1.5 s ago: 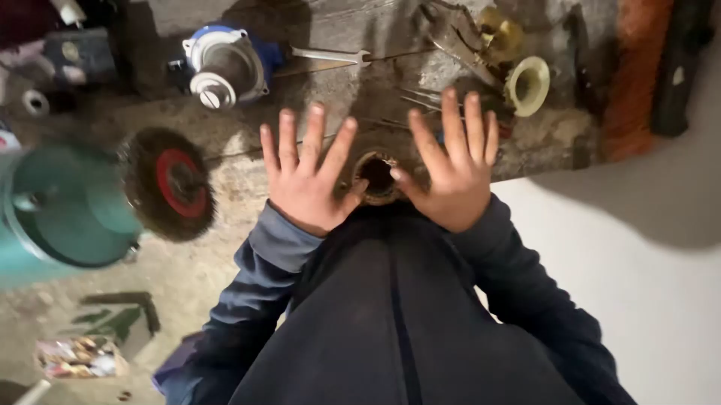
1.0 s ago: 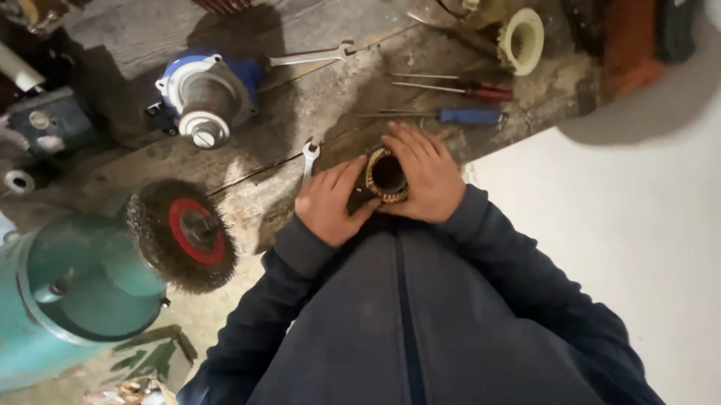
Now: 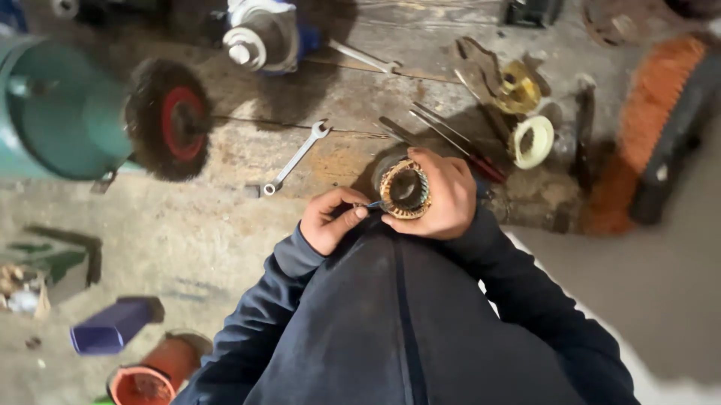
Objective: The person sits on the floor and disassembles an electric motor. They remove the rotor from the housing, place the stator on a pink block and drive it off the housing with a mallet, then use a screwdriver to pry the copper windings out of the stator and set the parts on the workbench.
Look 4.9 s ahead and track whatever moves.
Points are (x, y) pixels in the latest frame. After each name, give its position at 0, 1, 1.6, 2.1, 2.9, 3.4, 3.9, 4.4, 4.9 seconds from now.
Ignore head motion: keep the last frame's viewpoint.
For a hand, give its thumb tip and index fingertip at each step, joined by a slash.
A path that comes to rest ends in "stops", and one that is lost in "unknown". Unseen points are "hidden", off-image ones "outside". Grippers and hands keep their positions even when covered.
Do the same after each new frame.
small copper-wound stator: (403, 188) (371, 184) (367, 189) (374, 176) stops
blue pump body with metal rotor: (261, 36) (261, 36) (261, 36) (261, 36) (263, 23) (264, 30) (322, 83) outside outside
left hand: (362, 213)/(364, 208) (359, 199)/(364, 150) (355, 212)/(354, 162) (346, 198)/(359, 148) (277, 38)/outside (275, 39)/(240, 18) (323, 98)/(301, 69) outside (464, 18)/outside
right hand: (388, 214)/(413, 154) (354, 208)/(385, 152) (355, 211)/(372, 154) (376, 207)/(397, 147) (375, 172)/(373, 145) (372, 160)/(372, 136) (380, 169)/(380, 144) (399, 171)/(405, 148) (405, 156)/(410, 133)

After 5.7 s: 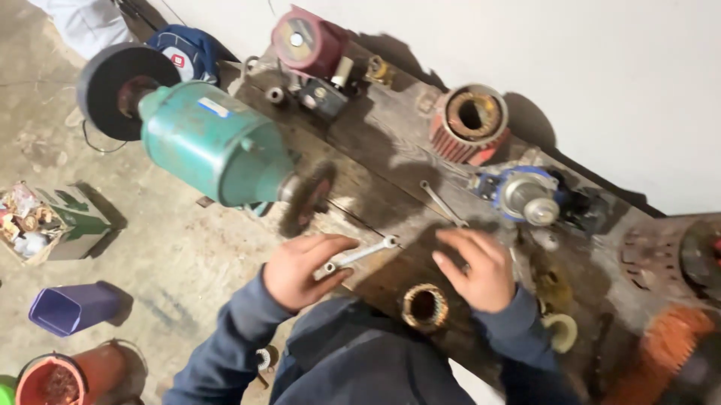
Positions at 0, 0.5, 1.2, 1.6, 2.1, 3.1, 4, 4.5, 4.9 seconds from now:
pink-maroon motor housing: (306, 43) (306, 43) (294, 37) outside (419, 263) (392, 388) (272, 371) outside outside
left hand: (347, 274)/(354, 244) (197, 154)/(196, 146) (186, 165)/(188, 155) (192, 164)/(190, 156) (238, 206)/(241, 196) outside/(381, 342) (284, 378)/(259, 369) outside outside
right hand: (441, 251)/(445, 234) (295, 79)/(298, 1) (295, 70)/(287, 1) (272, 43)/outside (402, 275)/(470, 224) (427, 404)/(400, 386) (478, 341)/(484, 329) (407, 390)/(405, 381) outside/(282, 401)

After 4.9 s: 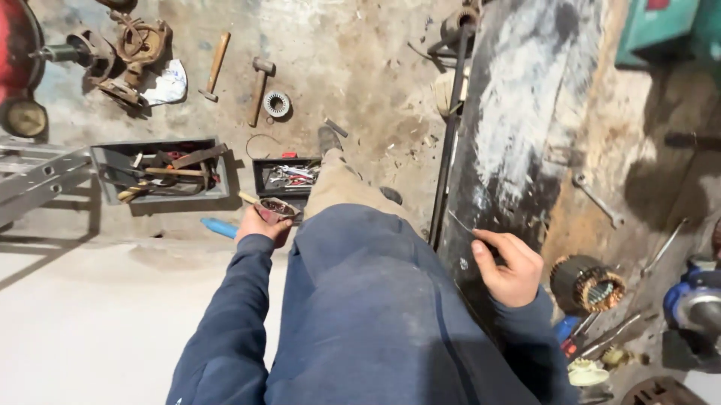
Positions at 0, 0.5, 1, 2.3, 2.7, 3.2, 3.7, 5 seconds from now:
pink-maroon motor housing: (274, 213) (232, 182) (270, 190) (273, 101) (276, 92) (276, 81) (276, 98) (285, 89)
short steel chisel: (336, 127) (336, 127) (336, 127) (336, 127) (336, 127) (336, 110) (340, 108) hidden
left hand: (289, 222)/(257, 207) (246, 178)/(207, 183) (271, 173)/(259, 206) (268, 86)/(279, 115) (333, 89)/(336, 102) (344, 102)/(338, 114) (348, 101)/(345, 111) (295, 87)/(297, 100)
right hand: (477, 241)/(480, 231) (326, 154)/(322, 137) outside (307, 9)/(310, 7) (279, 63)/(268, 62) (280, 89)/(254, 85) (275, 89)/(259, 102) (271, 93)/(264, 99)

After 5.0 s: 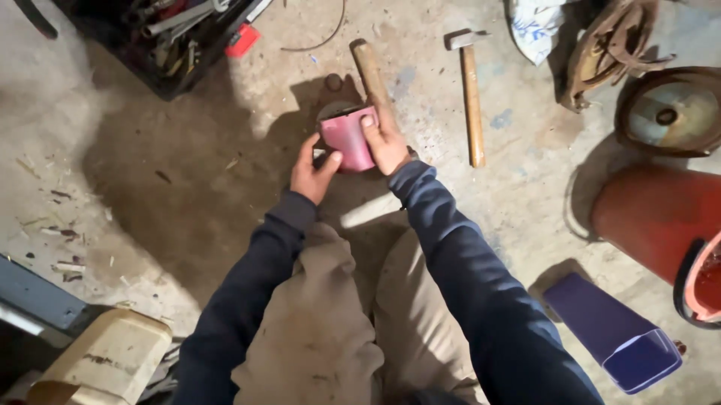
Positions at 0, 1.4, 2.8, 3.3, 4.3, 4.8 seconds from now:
pink-maroon motor housing: (350, 138) (360, 145) (369, 132) stops
short steel chisel: hidden hidden (388, 152) (391, 167) (388, 178) (388, 177)
heavy mallet with wooden handle: (373, 84) (373, 84) (436, 172) (438, 207) (517, 229) (478, 244)
left hand: (337, 156)/(320, 135) (356, 142)/(357, 104) (386, 160)/(389, 149) (393, 172)/(392, 158) (384, 178)/(391, 163) (389, 176)/(394, 161)
right hand: (368, 117)/(373, 91) (373, 127)/(365, 107) (455, 182)/(459, 170) (435, 244)/(446, 227) (513, 269)/(494, 252) (481, 275)/(465, 279)

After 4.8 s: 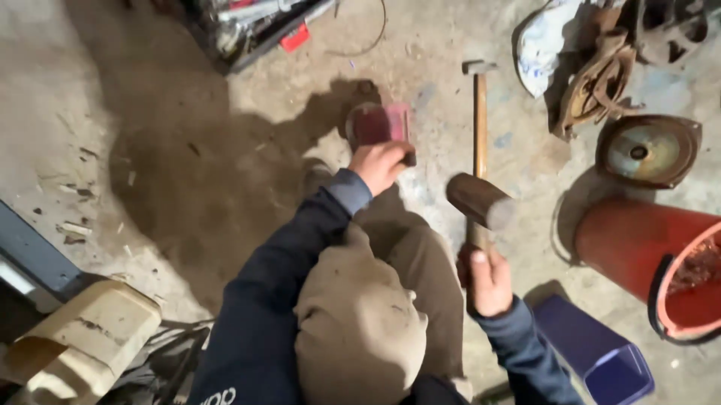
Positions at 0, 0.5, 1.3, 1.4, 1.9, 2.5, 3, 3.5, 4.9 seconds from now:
short steel chisel: (408, 158) (392, 130) (397, 82) (400, 83) (412, 106) (410, 109) (392, 102) (404, 119) (388, 114)
heavy mallet with wooden handle: (479, 225) (446, 253) (440, 245) (438, 245) (492, 176) (480, 192) (452, 250) (448, 250) (451, 265)
left hand: (404, 164)/(411, 151) (402, 141)/(400, 130) (408, 97)/(405, 86) (411, 100)/(407, 90) (415, 115)/(415, 99) (412, 119)/(410, 103) (405, 114)/(402, 104) (409, 128)/(406, 118) (402, 121)/(398, 114)
right hand: (480, 251)/(463, 260) (452, 270)/(433, 284) (447, 253)/(425, 271) (445, 253)/(425, 271) (494, 209)/(485, 223) (480, 219)/(466, 236) (456, 266)/(442, 286) (451, 264)/(437, 285) (455, 274)/(439, 297)

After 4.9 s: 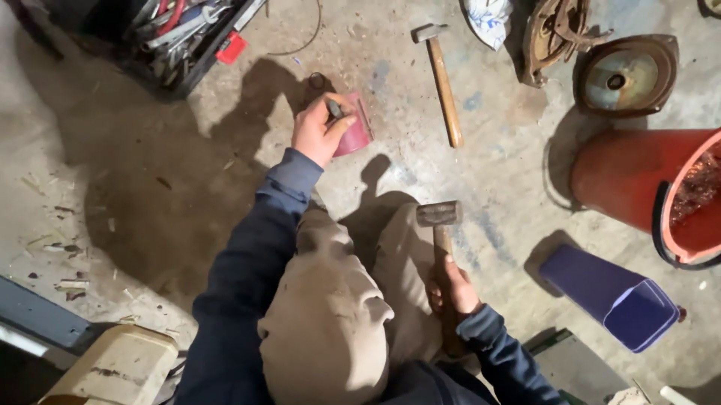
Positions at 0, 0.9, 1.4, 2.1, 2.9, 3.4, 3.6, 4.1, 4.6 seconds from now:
short steel chisel: (335, 110) (316, 90) (322, 91) (353, 121) (367, 127) (341, 118) (343, 125) (334, 114) (349, 122)
heavy mallet with wooden handle: (444, 244) (442, 242) (440, 241) (435, 233) (460, 206) (459, 247) stops
left hand: (351, 114)/(345, 108) (322, 87)/(318, 78) (330, 89)/(324, 81) (364, 126)/(357, 118) (366, 131)/(368, 114) (357, 124)/(354, 116) (361, 132)/(359, 123) (345, 114)/(340, 107) (365, 130)/(362, 121)
right hand: (450, 252)/(439, 279) (450, 251)/(434, 273) (450, 250)/(434, 273) (444, 248)/(432, 267) (466, 226)/(455, 246) (467, 259)/(452, 282) stops

